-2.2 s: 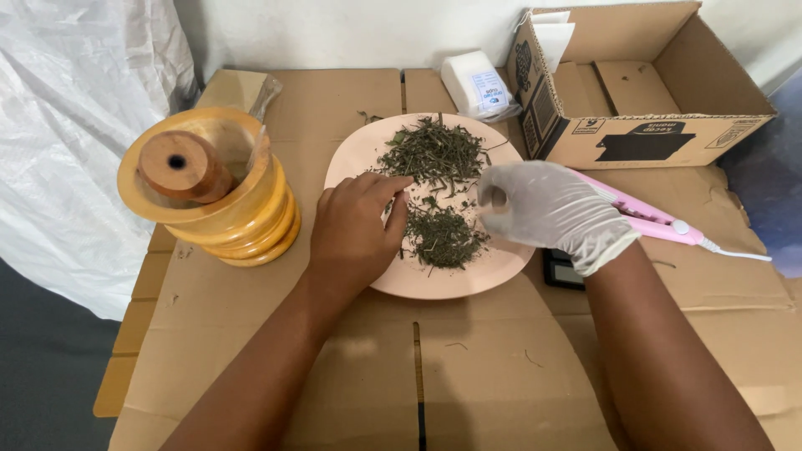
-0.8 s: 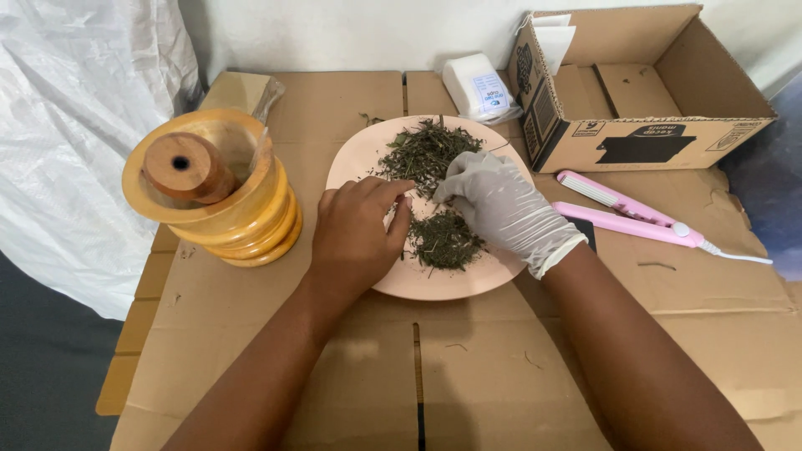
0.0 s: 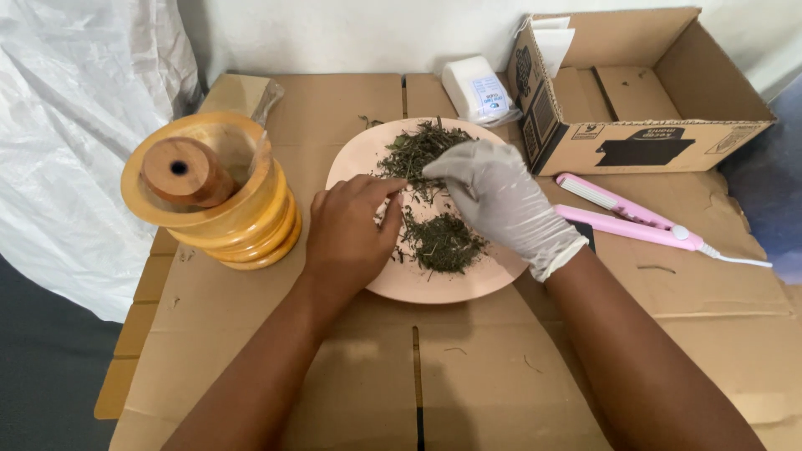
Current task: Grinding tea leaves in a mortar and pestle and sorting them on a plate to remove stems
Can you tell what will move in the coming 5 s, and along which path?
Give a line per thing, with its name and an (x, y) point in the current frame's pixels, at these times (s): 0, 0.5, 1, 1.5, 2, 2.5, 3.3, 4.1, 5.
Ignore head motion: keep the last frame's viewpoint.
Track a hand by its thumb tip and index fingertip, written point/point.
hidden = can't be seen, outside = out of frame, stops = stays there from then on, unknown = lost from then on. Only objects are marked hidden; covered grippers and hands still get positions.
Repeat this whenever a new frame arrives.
thin dried tea stem: hidden hidden (412, 205) (414, 199) (380, 193) hidden hidden hidden hidden
left hand: (397, 200)/(404, 186) (387, 199)/(396, 183) (406, 213)/(408, 203) (403, 207)/(407, 196) (370, 196)/(378, 185) (361, 193)/(368, 193) (380, 193)/(386, 187) (386, 194)/(404, 182) (380, 198)/(405, 187)
right hand: (451, 175)/(421, 176) (423, 220)/(421, 216) (426, 212)/(429, 206) (430, 201)/(421, 196) (445, 176)/(435, 162) (435, 186)/(432, 172) (428, 187)/(415, 164) (449, 169)/(441, 156) (456, 205)/(434, 202)

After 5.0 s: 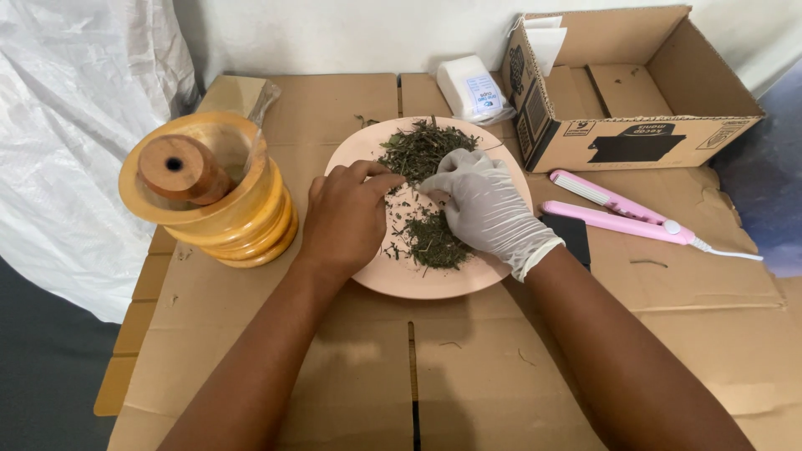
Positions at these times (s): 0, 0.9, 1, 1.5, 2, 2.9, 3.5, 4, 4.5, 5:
left hand: (376, 196)/(401, 185) (376, 202)/(388, 190) (378, 202)/(388, 194) (381, 198)/(395, 179) (395, 192)/(395, 185) (385, 189)/(390, 178) (385, 191)/(389, 180) (398, 198)/(403, 186) (411, 209)/(412, 202) (405, 205)/(402, 204)
right hand: (452, 202)/(429, 200) (451, 196)/(418, 181) (459, 193)/(430, 181) (452, 203)/(425, 197) (468, 196)/(441, 186) (418, 220)/(410, 215) (429, 223)/(427, 217) (431, 211)/(426, 208) (426, 208)/(419, 202) (432, 201)/(417, 181)

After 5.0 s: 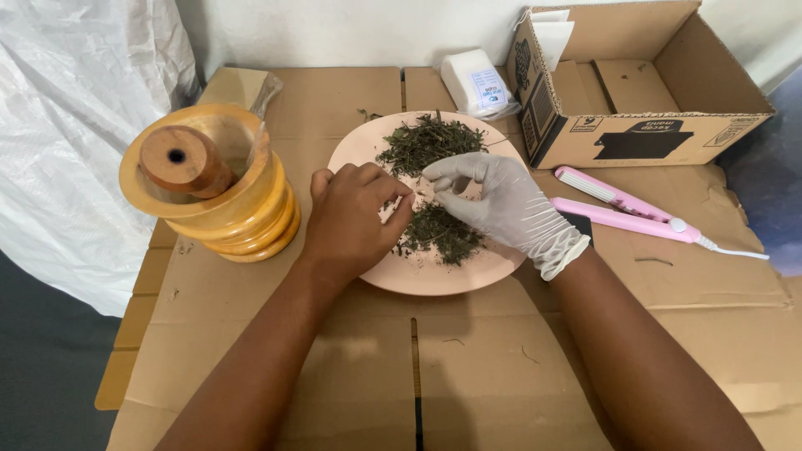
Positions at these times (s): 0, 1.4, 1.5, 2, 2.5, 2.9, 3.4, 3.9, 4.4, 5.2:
thin dried tea stem: hidden hidden hidden (422, 214) (429, 200) (432, 187) (430, 189) hidden hidden hidden
left hand: (409, 201)/(405, 200) (393, 206)/(412, 189) (396, 207)/(417, 191) (426, 223)/(423, 213) (412, 207)/(414, 203) (410, 197)/(412, 191) (408, 197)/(411, 190) (404, 195)/(408, 180) (399, 191)/(403, 175) (414, 213)/(419, 202)
right hand: (436, 197)/(421, 177) (445, 242)/(442, 237) (440, 238)/(451, 235) (436, 218)/(433, 218) (436, 216)/(429, 200) (435, 190)/(433, 186) (437, 192)/(433, 187) (455, 142)/(460, 144) (440, 208)/(426, 198) (435, 216)/(430, 211)

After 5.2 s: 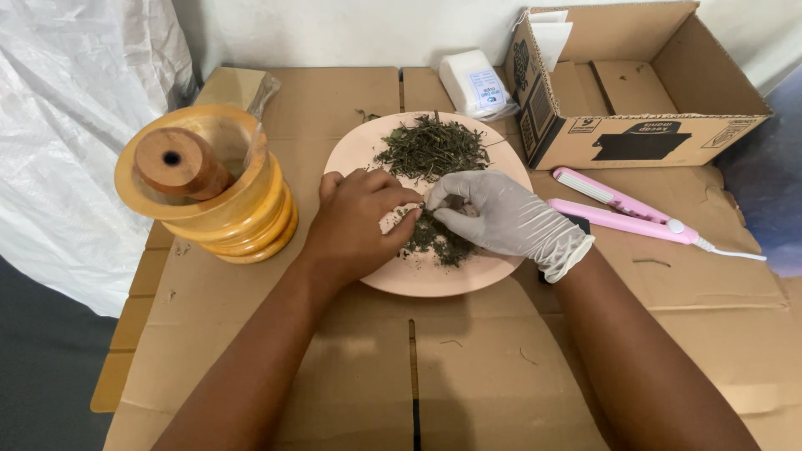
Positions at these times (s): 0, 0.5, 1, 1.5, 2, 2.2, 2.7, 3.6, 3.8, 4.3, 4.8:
left hand: (413, 214)/(418, 203) (417, 218)/(417, 215) (410, 216)/(413, 214) (411, 212)/(414, 208) (408, 203)/(411, 198) (408, 203)/(412, 197) (412, 203)/(414, 196) (403, 201)/(405, 191) (403, 202)/(406, 191) (406, 203)/(410, 195) (413, 212)/(417, 205)
right hand: (433, 217)/(428, 212) (433, 219)/(427, 216) (439, 216)/(432, 209) (432, 211)/(422, 205) (429, 201)/(424, 195) (429, 202)/(422, 197) (428, 203)/(420, 192) (439, 223)/(430, 206) (440, 217)/(431, 210) (445, 211)/(428, 199) (437, 202)/(423, 191)

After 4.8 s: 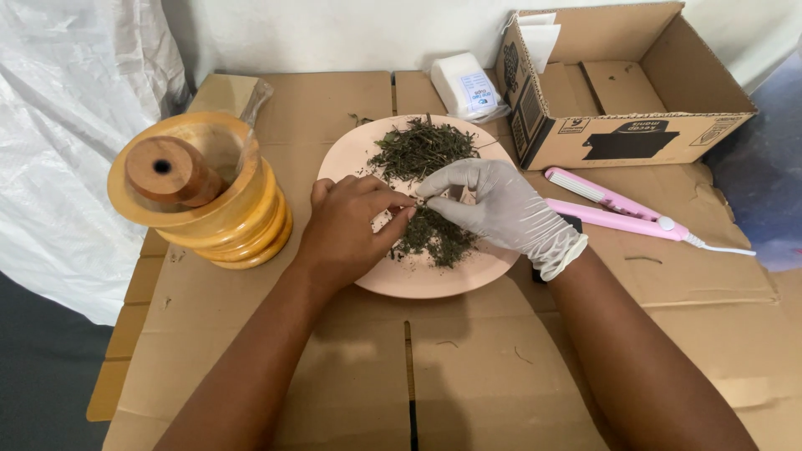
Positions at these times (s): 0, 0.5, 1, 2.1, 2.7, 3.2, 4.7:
left hand: (406, 214)/(409, 208) (402, 207)/(401, 204) (400, 199)/(396, 204) (395, 199)/(403, 175) (397, 203)/(405, 181) (406, 213)/(412, 204) (400, 206)/(400, 201)
right hand: (429, 204)/(415, 193) (428, 206)/(419, 202) (427, 196)/(419, 192) (442, 173)/(443, 173) (448, 220)/(455, 220) (427, 213)/(427, 206) (427, 199)/(428, 196)

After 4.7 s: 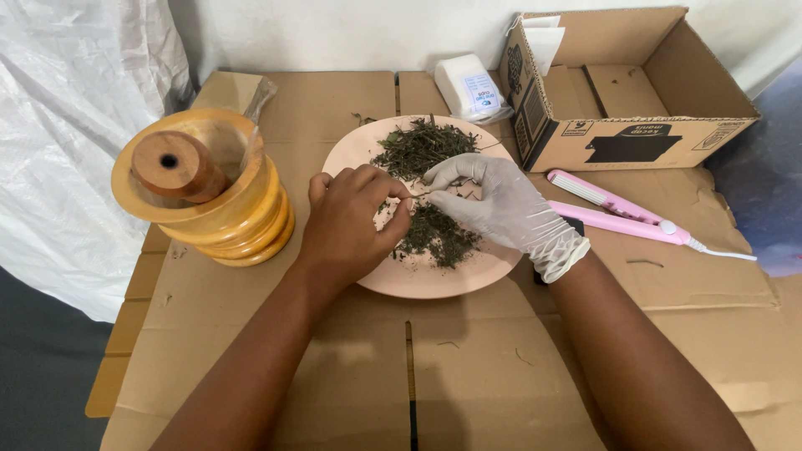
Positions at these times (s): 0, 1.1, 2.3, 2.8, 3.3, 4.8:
right hand: (430, 199)/(432, 197) (428, 191)/(416, 174) (434, 172)/(435, 132) (429, 213)/(419, 198) (422, 214)/(418, 207) (419, 206)/(410, 191)

